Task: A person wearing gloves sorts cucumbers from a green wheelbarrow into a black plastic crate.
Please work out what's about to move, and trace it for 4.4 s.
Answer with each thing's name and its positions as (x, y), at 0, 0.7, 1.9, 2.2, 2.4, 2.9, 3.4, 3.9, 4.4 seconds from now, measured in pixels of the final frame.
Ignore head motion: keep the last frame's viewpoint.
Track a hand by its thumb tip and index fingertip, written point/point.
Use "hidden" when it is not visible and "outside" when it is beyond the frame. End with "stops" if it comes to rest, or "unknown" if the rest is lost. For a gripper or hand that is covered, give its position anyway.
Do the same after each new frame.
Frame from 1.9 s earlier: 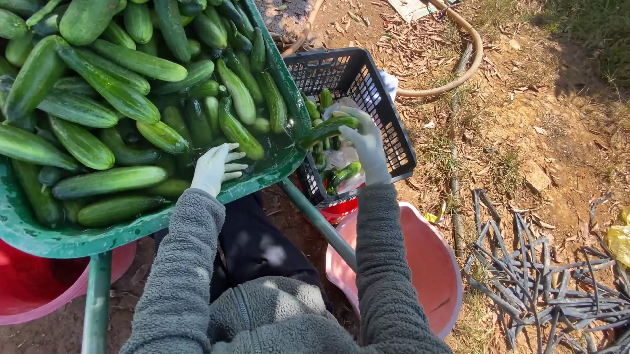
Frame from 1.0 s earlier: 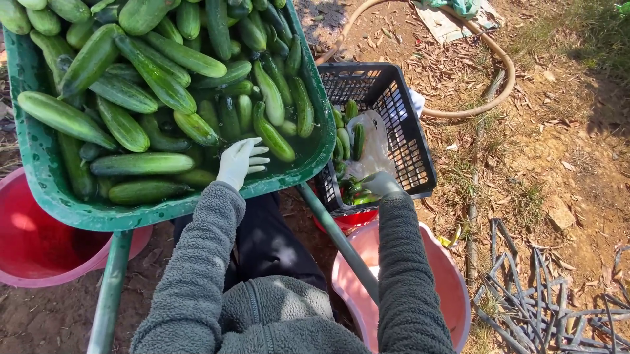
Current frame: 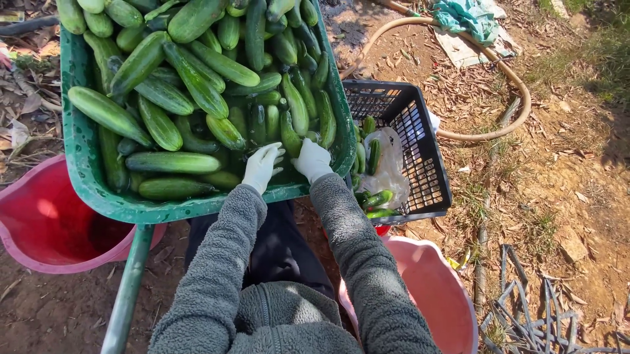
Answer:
light green cucumber: (290, 137) (288, 139) (283, 159) (287, 158) (287, 158) (286, 157) (291, 160) (303, 148) (307, 147)
left hand: (277, 148)/(281, 142) (286, 162)/(277, 142) (285, 152)/(280, 151) (282, 149)/(285, 161) (284, 148)/(283, 154) (286, 149)/(284, 156) (294, 158)/(286, 152) (284, 159)/(282, 141) (286, 159)/(285, 149)
right hand: (294, 159)/(305, 149) (273, 152)/(295, 146) (295, 145)/(303, 156) (291, 148)/(294, 142) (297, 131)/(304, 137) (301, 134)/(303, 132) (308, 126)/(307, 142) (324, 130)/(328, 138) (318, 151)/(320, 141)

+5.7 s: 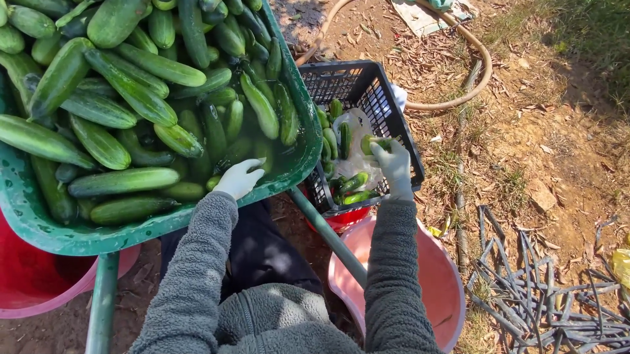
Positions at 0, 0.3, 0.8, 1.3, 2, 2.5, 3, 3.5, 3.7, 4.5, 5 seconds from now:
light green cucumber: (377, 145) (370, 158) (357, 158) stops
medium green cucumber: (263, 155) (263, 155) (263, 155) (265, 152) (269, 147) (265, 152) (259, 158) stops
left hand: (266, 173)/(261, 164) (265, 171)/(260, 163) (260, 164)/(256, 157) (246, 160)/(250, 149) (245, 158)/(246, 146) (263, 170)/(257, 147) (265, 177)/(253, 153) (259, 174)/(249, 155) (254, 163)/(249, 155) (245, 149)/(245, 154) (251, 155)/(246, 158)
right hand: (371, 142)/(376, 142) (353, 159)/(361, 160) (325, 159)/(332, 155) (253, 160)/(269, 143) (276, 147)/(278, 132) (271, 132)/(277, 128) (259, 138)/(277, 135) (244, 151)/(272, 135) (266, 133)/(281, 134) (253, 137)/(276, 133) (258, 136)/(274, 135)

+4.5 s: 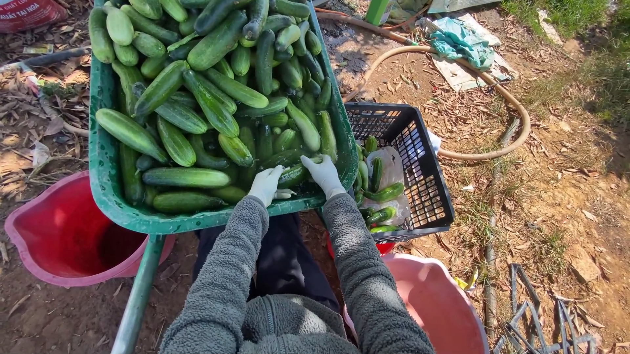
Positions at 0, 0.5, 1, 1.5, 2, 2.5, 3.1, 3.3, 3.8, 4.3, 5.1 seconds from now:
medium green cucumber: (291, 175) (295, 174) (295, 177) (287, 163) (289, 172) (292, 169) (292, 169) (290, 166) (292, 173) stops
left hand: (289, 165)/(287, 170) (294, 171)/(287, 174) (286, 168)/(285, 170) (286, 163)/(276, 147) (299, 177)/(288, 160) (299, 190)/(286, 166) (294, 175)/(275, 168) (293, 172)/(280, 168) (283, 166)/(287, 189) (300, 183)/(289, 164) (302, 187)/(296, 161)
right hand: (297, 156)/(316, 157) (301, 156)/(314, 158) (299, 154)/(315, 151) (292, 161)/(289, 165) (290, 176)/(295, 173) (301, 150)/(310, 155) (311, 148)/(312, 156) (301, 148)/(310, 151) (303, 149)/(311, 148) (294, 157)/(303, 160) (303, 152)/(308, 159)

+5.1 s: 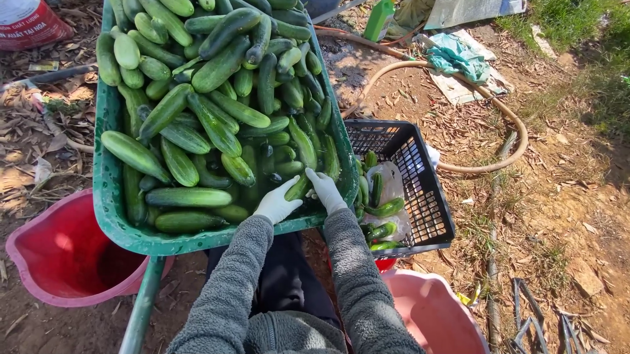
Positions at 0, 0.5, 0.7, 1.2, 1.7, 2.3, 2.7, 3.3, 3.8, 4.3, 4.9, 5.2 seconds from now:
left hand: (303, 204)/(297, 179) (303, 209)/(297, 182) (303, 208)/(295, 183) (301, 206)/(296, 179) (300, 209)/(298, 180) (306, 203)/(296, 186) (300, 212)/(301, 180) (302, 187)/(298, 184) (306, 207)/(296, 188) (304, 210)/(297, 185) (301, 201)/(302, 179) (290, 191)/(296, 185)
right hand: (305, 169)/(309, 175) (309, 174)/(311, 173) (313, 190)/(307, 171) (314, 200)/(295, 173) (301, 178)/(315, 166) (313, 187)/(312, 177) (301, 177)/(312, 169) (328, 159)/(322, 163) (313, 167)/(316, 169) (305, 167)/(313, 172) (306, 168)/(310, 169) (295, 193)/(315, 170)

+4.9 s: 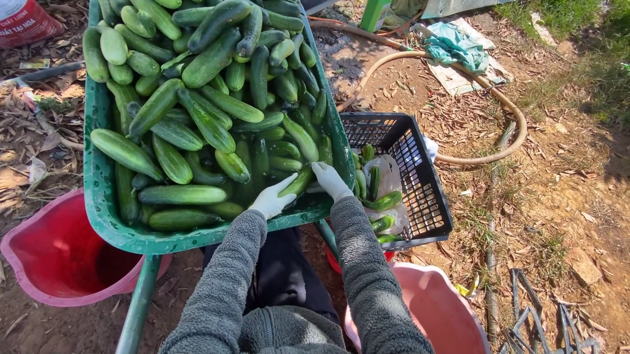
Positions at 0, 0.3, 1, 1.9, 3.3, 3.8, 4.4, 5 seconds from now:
medium green cucumber: (298, 183) (296, 190) (293, 187) (293, 187) (409, 215) (403, 222) (394, 231) (394, 231)
slender dark green cucumber: (285, 163) (285, 163) (285, 163) (285, 163) (285, 163) (285, 163) (293, 181) (299, 169)
left hand: (296, 197)/(296, 175) (285, 187)/(291, 180) (295, 193)/(291, 179) (288, 178)/(289, 185) (281, 181)/(277, 169) (277, 181)/(276, 170) (273, 182)/(275, 174) (279, 172)/(276, 164)
right hand: (299, 163)/(304, 164) (289, 189)/(309, 165) (304, 167)/(307, 166) (305, 159)/(306, 162) (405, 223)/(404, 211) (375, 215)/(380, 214) (304, 177)/(298, 174) (301, 176)/(296, 161)

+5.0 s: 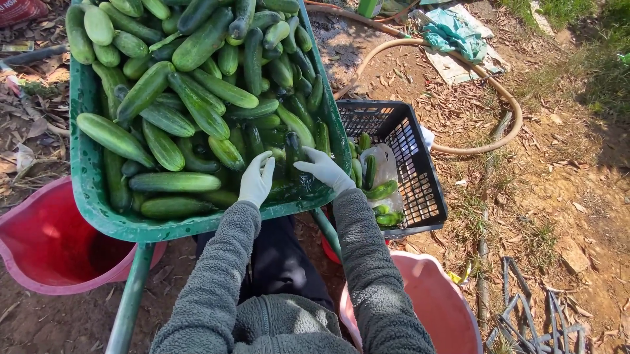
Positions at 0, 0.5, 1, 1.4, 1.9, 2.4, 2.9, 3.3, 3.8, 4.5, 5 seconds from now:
slender dark green cucumber: (292, 157) (293, 161) (285, 168) (285, 168) (284, 173) (279, 172) (285, 165) (282, 171) (283, 172) (273, 174) (279, 177)
left hand: (273, 160)/(270, 152) (287, 174)/(276, 158) (273, 184)/(266, 169) (266, 177)/(263, 165) (274, 185)/(265, 169) (269, 180)/(261, 167) (276, 179)/(268, 165) (274, 181)/(265, 167) (271, 171)/(265, 167) (279, 178)/(268, 170) (272, 167)/(269, 172)
right hand: (295, 165)/(290, 149) (294, 164)/(298, 152) (292, 159)/(304, 158) (302, 152)/(300, 161) (292, 170)/(302, 166) (290, 169)/(298, 164) (295, 163)/(301, 152) (289, 173)/(300, 164) (299, 157)/(302, 160) (278, 184)/(271, 165) (277, 190)/(286, 165)

